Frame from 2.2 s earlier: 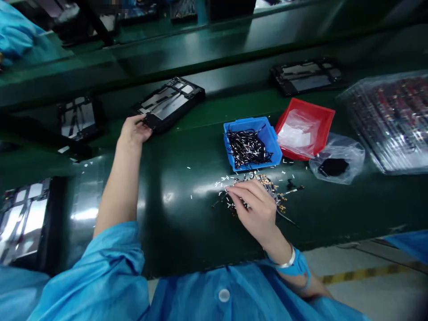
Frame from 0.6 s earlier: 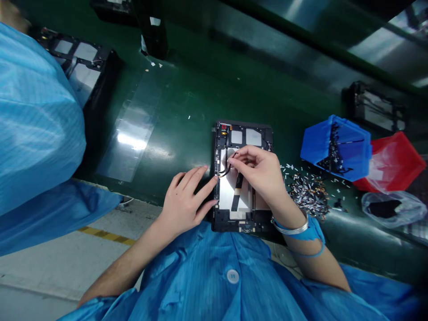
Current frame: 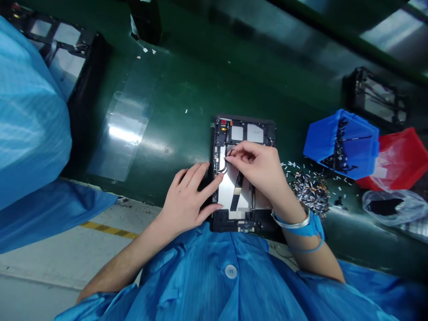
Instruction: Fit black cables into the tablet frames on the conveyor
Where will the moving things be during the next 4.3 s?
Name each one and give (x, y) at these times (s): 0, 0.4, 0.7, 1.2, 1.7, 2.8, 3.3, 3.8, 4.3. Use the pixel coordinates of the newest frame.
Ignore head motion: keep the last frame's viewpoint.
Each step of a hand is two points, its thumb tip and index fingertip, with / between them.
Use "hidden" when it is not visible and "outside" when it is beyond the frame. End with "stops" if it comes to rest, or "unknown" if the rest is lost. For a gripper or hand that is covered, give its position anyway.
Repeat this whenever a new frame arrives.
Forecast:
open black tablet frame: (242, 174) (242, 174) (242, 174) (243, 168) (265, 50) outside stops
thin black flex cable: (224, 161) (224, 162) (227, 162) (247, 152) (273, 29) (320, 0) stops
left hand: (222, 204)/(221, 175) (222, 205)/(221, 175) (221, 205)/(223, 174) (219, 207)/(221, 171) (247, 68)/(242, 39) (278, 168)/(284, 166) (274, 169)/(282, 167) (271, 164)/(281, 162) (274, 186)/(281, 187)
right hand: (228, 156)/(228, 156) (230, 173)/(228, 158) (258, 169)/(249, 153) (276, 202)/(275, 178) (360, 178)/(347, 176) (289, 188)/(282, 182) (287, 187)/(279, 188) (278, 187)/(273, 191) (300, 172)/(298, 175)

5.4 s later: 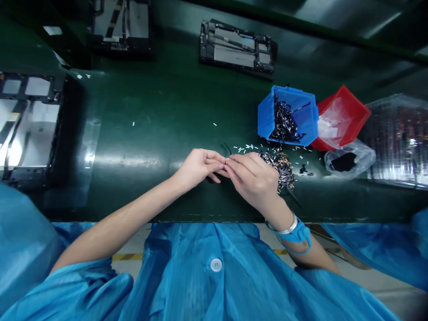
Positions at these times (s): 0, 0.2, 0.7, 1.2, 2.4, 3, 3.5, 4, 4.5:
open black tablet frame: (237, 47) (237, 47) (237, 47) (228, 39) (212, 163) stops
thin black flex cable: (227, 152) (229, 162) (241, 154) (267, 153) (191, 178) (190, 158) stops
left hand: (224, 166)/(228, 164) (223, 166)/(227, 166) (225, 133)/(225, 132) (210, 19)/(202, 30) (170, 213)/(173, 198) (182, 198)/(180, 174) (184, 193)/(182, 170) (188, 190)/(185, 169) (191, 193)/(189, 168)
right hand: (227, 166)/(221, 166) (240, 159)/(232, 161) (251, 155)/(239, 156) (276, 153)/(267, 142) (183, 183)/(183, 174) (180, 157)/(184, 150) (178, 155)/(185, 149) (180, 149)/(190, 151) (195, 151)/(191, 141)

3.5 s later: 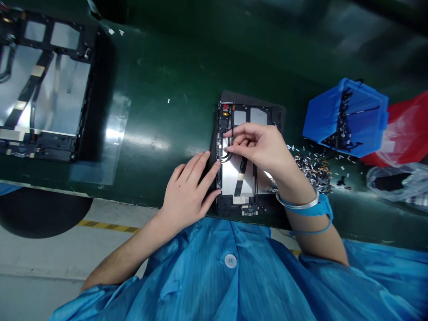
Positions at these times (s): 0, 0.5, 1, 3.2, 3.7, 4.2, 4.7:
left hand: (218, 188)/(219, 163) (223, 186)/(222, 162) (225, 189)/(226, 162) (321, 158)/(407, 151) (322, 209)/(331, 187) (319, 207)/(329, 187) (320, 205)/(329, 187)
right hand: (220, 146)/(225, 140) (224, 140)/(231, 144) (240, 145)/(234, 131) (355, 178)/(355, 179) (358, 174)/(353, 177) (344, 164)/(336, 168) (347, 171)/(332, 167)

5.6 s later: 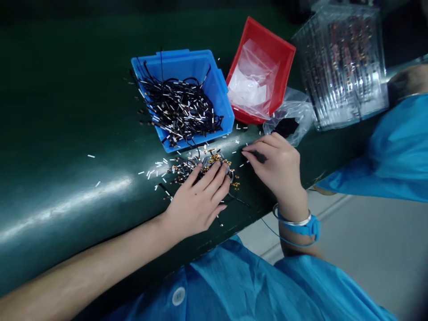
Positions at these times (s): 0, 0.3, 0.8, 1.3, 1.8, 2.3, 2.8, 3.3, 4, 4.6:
right hand: (245, 148)/(242, 154) (250, 148)/(247, 155) (254, 142)/(247, 143) (238, 147)/(237, 152) (226, 160)/(223, 164) (235, 162)/(223, 160) (249, 133)/(247, 135) (250, 136)/(251, 141) (233, 163)/(232, 166) (235, 163)/(233, 166)

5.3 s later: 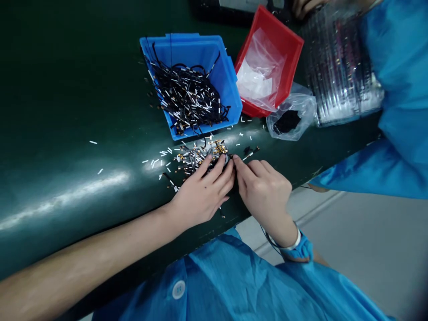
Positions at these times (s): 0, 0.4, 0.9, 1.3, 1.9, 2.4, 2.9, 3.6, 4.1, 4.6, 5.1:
left hand: (230, 195)/(235, 171) (229, 196)/(234, 171) (232, 200)/(236, 176) (231, 203)/(238, 181) (232, 204)/(237, 183) (231, 207)/(237, 183) (232, 205)/(237, 182) (233, 206)/(237, 183) (232, 206)/(236, 182) stops
right hand: (240, 166)/(235, 158) (237, 163)/(231, 162) (251, 153)/(247, 156) (258, 154)/(253, 158) (257, 159)/(252, 157) (249, 161)/(246, 163) (243, 166)/(235, 166) (253, 156)/(248, 157) (252, 156)/(252, 161) (247, 163)/(244, 167) (241, 167)/(237, 170)

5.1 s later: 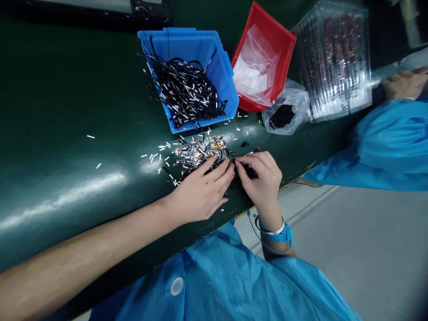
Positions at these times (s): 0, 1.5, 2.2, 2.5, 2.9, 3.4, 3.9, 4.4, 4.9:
thin black flex cable: hidden hidden (238, 170) (253, 161) (268, 158) (240, 146) hidden (127, 177) (110, 168)
left hand: (229, 197)/(233, 173) (227, 197)/(232, 173) (228, 197)/(234, 173) (227, 194)/(232, 181) (251, 165)/(254, 166) (245, 147)/(248, 160) unknown
right hand: (239, 160)/(235, 163) (245, 168)/(234, 164) (242, 164)/(242, 167) (267, 155)/(266, 157) (300, 152)/(297, 159) (241, 141)/(233, 139) unknown

